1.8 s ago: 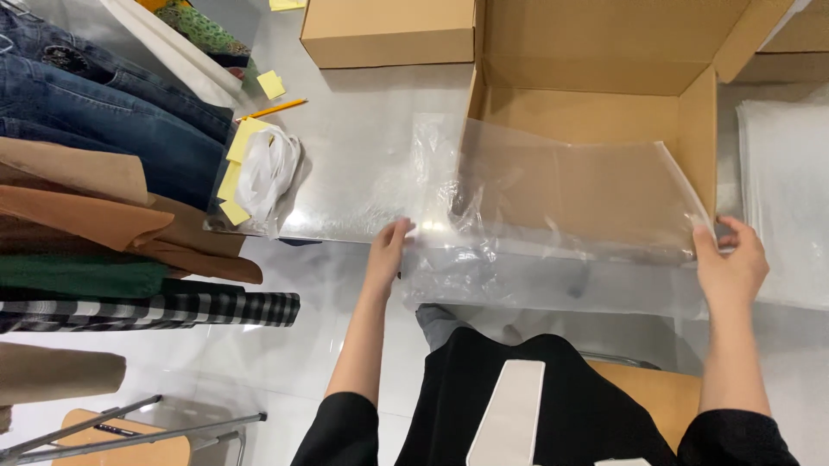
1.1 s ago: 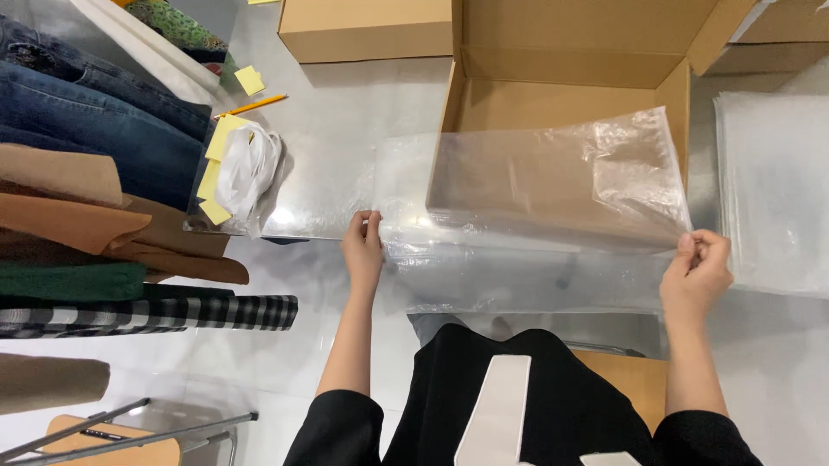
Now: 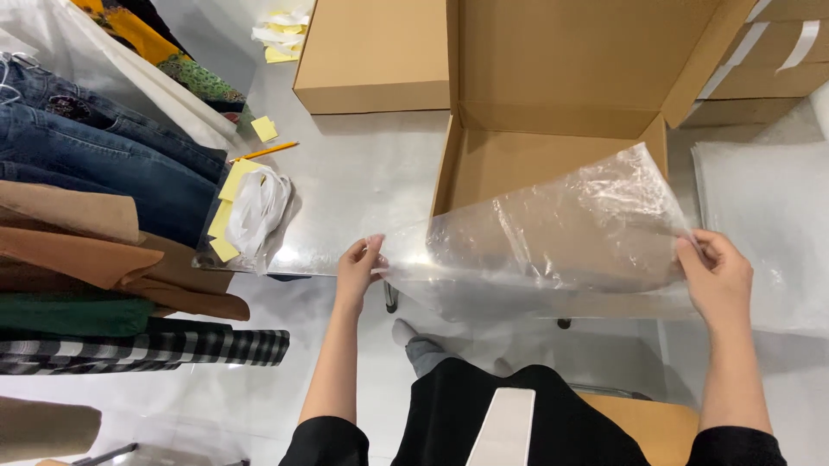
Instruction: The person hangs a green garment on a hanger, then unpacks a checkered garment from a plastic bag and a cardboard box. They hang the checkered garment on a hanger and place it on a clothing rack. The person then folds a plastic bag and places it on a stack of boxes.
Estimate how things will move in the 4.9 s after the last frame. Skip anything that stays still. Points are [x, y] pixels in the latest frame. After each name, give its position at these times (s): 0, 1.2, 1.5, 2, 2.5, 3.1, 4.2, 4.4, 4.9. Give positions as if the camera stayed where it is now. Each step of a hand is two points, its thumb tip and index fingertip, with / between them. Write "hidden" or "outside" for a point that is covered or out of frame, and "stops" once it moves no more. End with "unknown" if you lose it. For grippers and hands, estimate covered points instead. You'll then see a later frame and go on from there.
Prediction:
clear plastic bag: [538, 246] [545, 270] [541, 260] [483, 223] [521, 225] [514, 259] [518, 251] [522, 242] [516, 233]
left hand: [381, 236]/[383, 251] [510, 210]/[509, 210] [472, 197]/[473, 200] [393, 129]/[395, 130] [416, 237]/[402, 220] [425, 250]/[425, 254] [394, 224]/[392, 228] [376, 203]/[377, 227] [400, 195]/[402, 158]
right hand: [683, 243]/[682, 237] [525, 212]/[517, 199] [533, 213]/[525, 212] [610, 181]/[603, 183] [612, 152]/[608, 153] [606, 289]/[611, 290] [661, 234]/[648, 236] [694, 213]/[676, 217] [650, 203]/[667, 178]

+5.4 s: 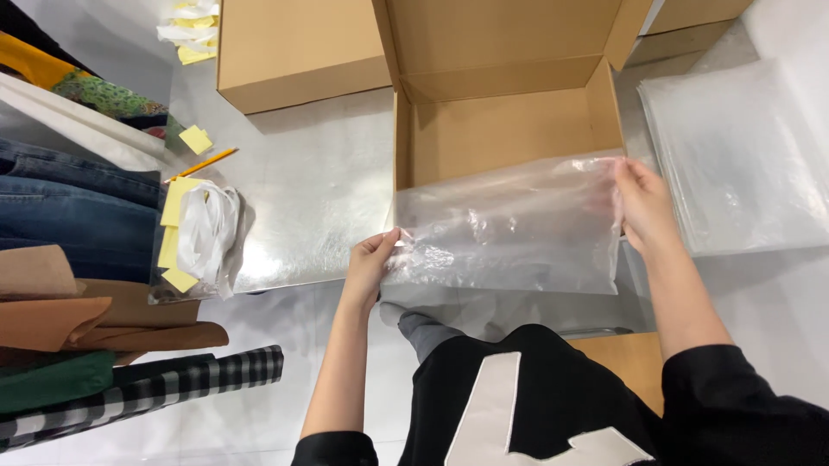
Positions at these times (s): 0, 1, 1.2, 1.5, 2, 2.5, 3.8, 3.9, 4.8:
clear plastic bag: [508, 229] [509, 265] [509, 255] [457, 204] [446, 219] [449, 225] [478, 250] [484, 237] [779, 192]
left hand: [398, 230]/[394, 252] [398, 248]/[403, 252] [395, 236]/[402, 240] [337, 223]/[346, 222] [355, 255]/[357, 259] [355, 271]/[354, 269] [367, 244]/[367, 240] [374, 220]/[372, 214] [692, 111]/[726, 70]
right hand: [618, 162]/[599, 167] [608, 235]/[607, 231] [609, 219]/[610, 202] [561, 188]/[560, 172] [526, 198]/[532, 180] [556, 222]/[556, 179] [572, 234]/[569, 227] [583, 227]/[578, 224] [823, 297]/outside

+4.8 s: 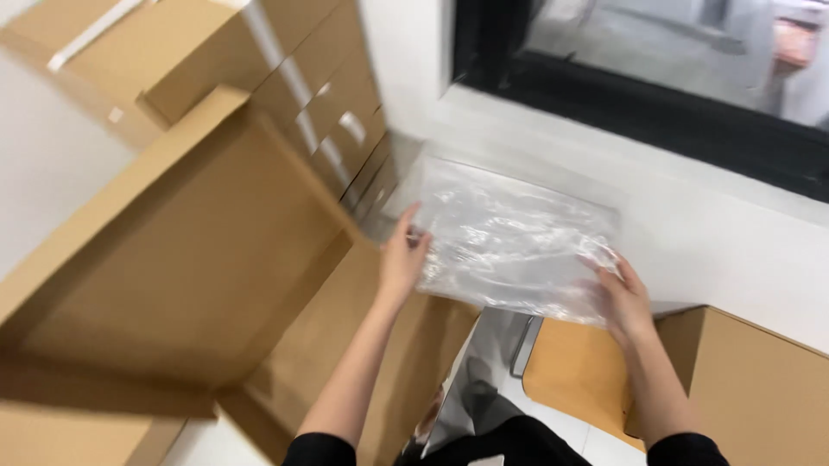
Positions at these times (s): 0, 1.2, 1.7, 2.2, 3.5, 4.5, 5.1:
clear plastic bag: [516, 238] [476, 197] [470, 198] [473, 202] [476, 210] [460, 196] [459, 191]
left hand: [428, 239]/[418, 205] [443, 238]/[439, 243] [434, 232]/[429, 232] [482, 189]/[482, 176] [430, 179]/[428, 165] [444, 199]/[427, 182] [447, 198]/[439, 183]
right hand: [596, 267]/[604, 244] [534, 207]/[550, 176] [470, 192]/[473, 172] [479, 197]/[479, 180] [509, 198]/[522, 180] [514, 212]/[538, 185] [462, 215]/[465, 197]

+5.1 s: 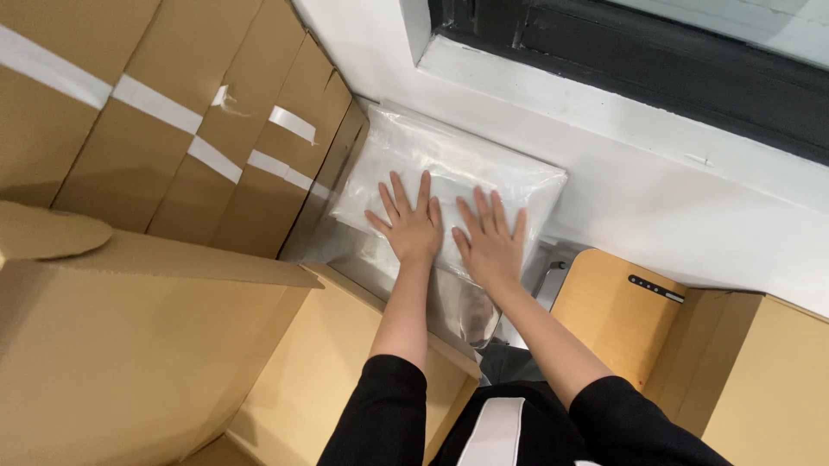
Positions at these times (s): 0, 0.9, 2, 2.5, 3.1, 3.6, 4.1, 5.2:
clear plastic bag: [451, 188] [446, 252] stops
brown cardboard box with hinged lid: [253, 369] [281, 364] [300, 461] [338, 422] outside outside outside outside
left hand: [435, 200]/[425, 176] outside outside outside outside outside outside outside
right hand: [454, 229]/[459, 200] [304, 271]/[306, 215] [438, 436]/[407, 415] [504, 440]/[485, 404] [432, 439]/[440, 387] [443, 441]/[435, 372] outside outside

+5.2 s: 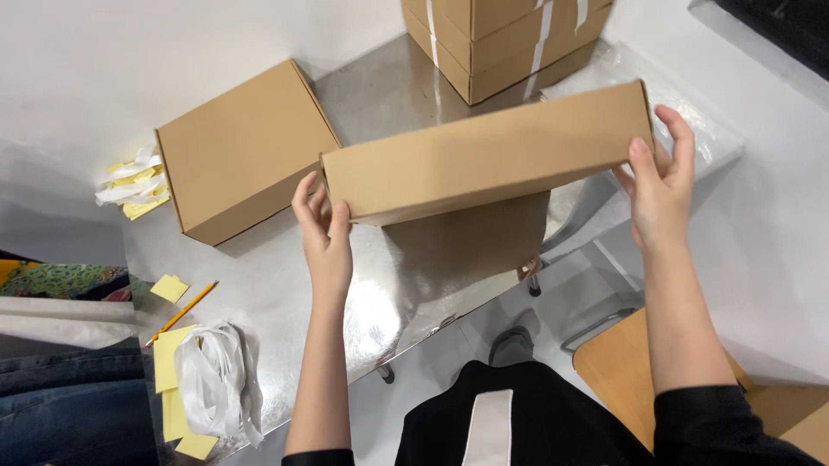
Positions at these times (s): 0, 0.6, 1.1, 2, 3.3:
brown cardboard box with hinged lid: [482, 155] [414, 218] [232, 191] [217, 84] [251, 88]
left hand: [339, 203]/[314, 177] [303, 230]/[328, 219] [146, 295]/[163, 267] [247, 153]/[238, 199] [471, 40]/[478, 27]
right hand: [635, 141]/[659, 114] [607, 179]/[621, 150] [404, 198]/[426, 156] [326, 131]/[319, 90] [609, 59]/[591, 58]

